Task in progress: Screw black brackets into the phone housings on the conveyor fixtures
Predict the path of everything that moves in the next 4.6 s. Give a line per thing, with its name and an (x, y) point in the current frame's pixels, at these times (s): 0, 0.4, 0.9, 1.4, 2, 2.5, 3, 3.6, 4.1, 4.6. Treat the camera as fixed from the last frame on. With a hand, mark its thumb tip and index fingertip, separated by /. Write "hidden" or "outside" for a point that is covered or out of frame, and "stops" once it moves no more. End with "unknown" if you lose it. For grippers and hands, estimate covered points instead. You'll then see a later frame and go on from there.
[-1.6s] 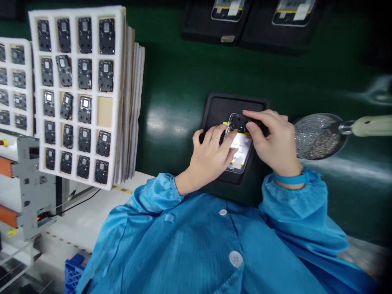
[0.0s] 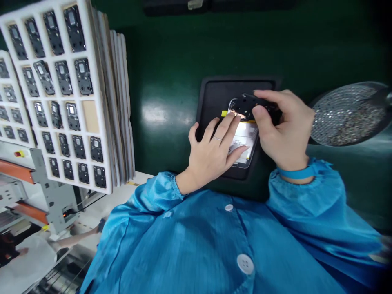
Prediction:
left hand: (246, 148)/(239, 118) (247, 150)/(238, 119) (246, 147)/(239, 119) (249, 147)/(240, 119) (248, 148)/(237, 118) (242, 147)/(236, 121) (240, 148)/(238, 120) (259, 154)/(248, 118) (233, 116)/(240, 102) (234, 114)/(239, 103)
right hand: (257, 109)/(252, 96) (258, 109)/(252, 95) (256, 108)/(246, 98) (256, 108)/(248, 95) (263, 110)/(255, 93) (254, 110)/(245, 98) (256, 111)/(248, 98) (259, 109)/(251, 96) (247, 121)/(248, 99) (251, 119)/(249, 105)

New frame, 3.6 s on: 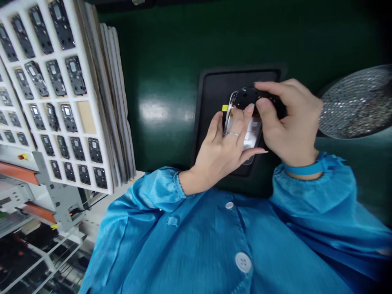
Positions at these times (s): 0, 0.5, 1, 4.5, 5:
black plastic bracket: (247, 98) (244, 103) (245, 102) (241, 106) (236, 114)
black fixture with phone housing: (240, 123) (240, 123) (240, 123) (240, 123) (218, 137)
left hand: (262, 149)/(250, 112) (233, 111)/(241, 96) (234, 109)/(240, 97) (249, 149)/(250, 120) (185, 148)/(184, 146)
right hand: (261, 102)/(253, 88) (249, 116)/(250, 92) (253, 114)/(251, 98) unknown

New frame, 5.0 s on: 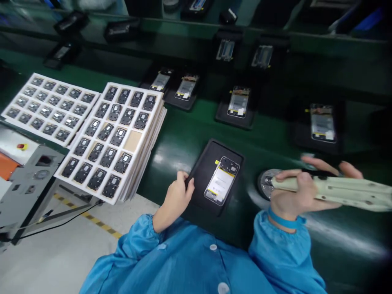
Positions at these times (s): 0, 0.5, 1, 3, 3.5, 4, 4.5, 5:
black plastic bracket: (230, 166) (200, 88) (204, 70) (204, 70) (204, 70) (204, 70) (204, 70) hidden
black plastic bracket: (123, 163) (123, 163) (123, 163) hidden hidden (216, 168) (237, 161) (230, 165)
pale electric screwdriver: (343, 193) (311, 186) (317, 186) (322, 176) stops
black fixture with phone housing: (217, 177) (195, 102) (192, 86) stops
black fixture with phone housing: (184, 89) (182, 86) (180, 84) (222, 179) stops
left hand: (192, 181)/(191, 179) (183, 97)/(182, 89) (179, 89)/(173, 93) unknown
right hand: (297, 175)/(337, 168) (279, 172)/(299, 168) (284, 170)/(304, 167) (299, 196)/(351, 205) (216, 172)/(233, 160) (223, 164)/(212, 166) (242, 163)/(242, 159) (235, 166)/(233, 163)

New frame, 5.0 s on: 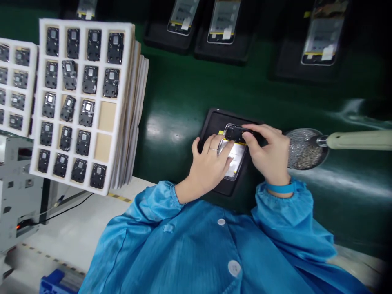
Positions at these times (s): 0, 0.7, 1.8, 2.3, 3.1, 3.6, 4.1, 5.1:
black plastic bracket: (235, 132) (238, 131) (244, 130) (243, 130) (242, 132) (248, 155) (243, 150) (227, 136)
black fixture with phone housing: (224, 27) (224, 27) (224, 27) (224, 27) (224, 27) (224, 27) (224, 27) (158, 6)
left hand: (229, 158)/(231, 143) (231, 157)/(232, 142) (254, 141)/(246, 141) (251, 138)/(243, 141) (247, 142)/(241, 141) (237, 152)/(258, 139) (236, 155)/(245, 151) (159, 16)/(164, 27)
right hand: (243, 133)/(240, 129) (248, 132)/(247, 126) (256, 134)/(254, 125) (254, 135)/(253, 125) (248, 141)/(255, 128) (256, 153)/(258, 157) (245, 154)/(257, 145) (232, 144)/(230, 137)

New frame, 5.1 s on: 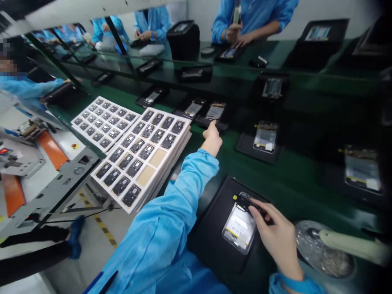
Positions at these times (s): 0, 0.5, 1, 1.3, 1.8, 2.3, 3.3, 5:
black plastic bracket: (246, 201) (245, 198) (253, 203) (252, 202) (254, 200) (256, 201) (257, 200) (260, 198)
black fixture with phone housing: (214, 114) (257, 124) (254, 138) stops
left hand: (212, 116)/(213, 119) (257, 132)/(256, 135) (241, 170)/(244, 168) (233, 209)/(237, 202) (250, 225)/(248, 206) (250, 225)/(250, 206) (248, 198)/(259, 194) (268, 237)/(263, 203)
right hand: (250, 208)/(249, 202) (251, 205)/(247, 199) (259, 208)/(258, 201) (259, 204)/(258, 200) (260, 205)/(260, 199) (264, 207)/(263, 201) (267, 203)/(260, 193) unknown

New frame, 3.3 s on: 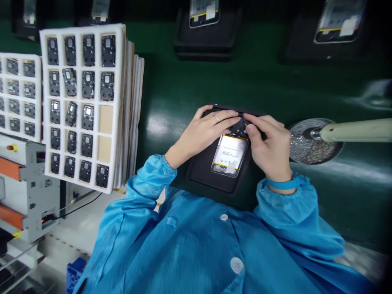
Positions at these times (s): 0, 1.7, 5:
black plastic bracket: (238, 127) (241, 122) (251, 125)
pale electric screwdriver: (360, 131) hidden outside
left hand: (228, 128)/(239, 119) (250, 159)/(244, 127) (193, 152)/(188, 149)

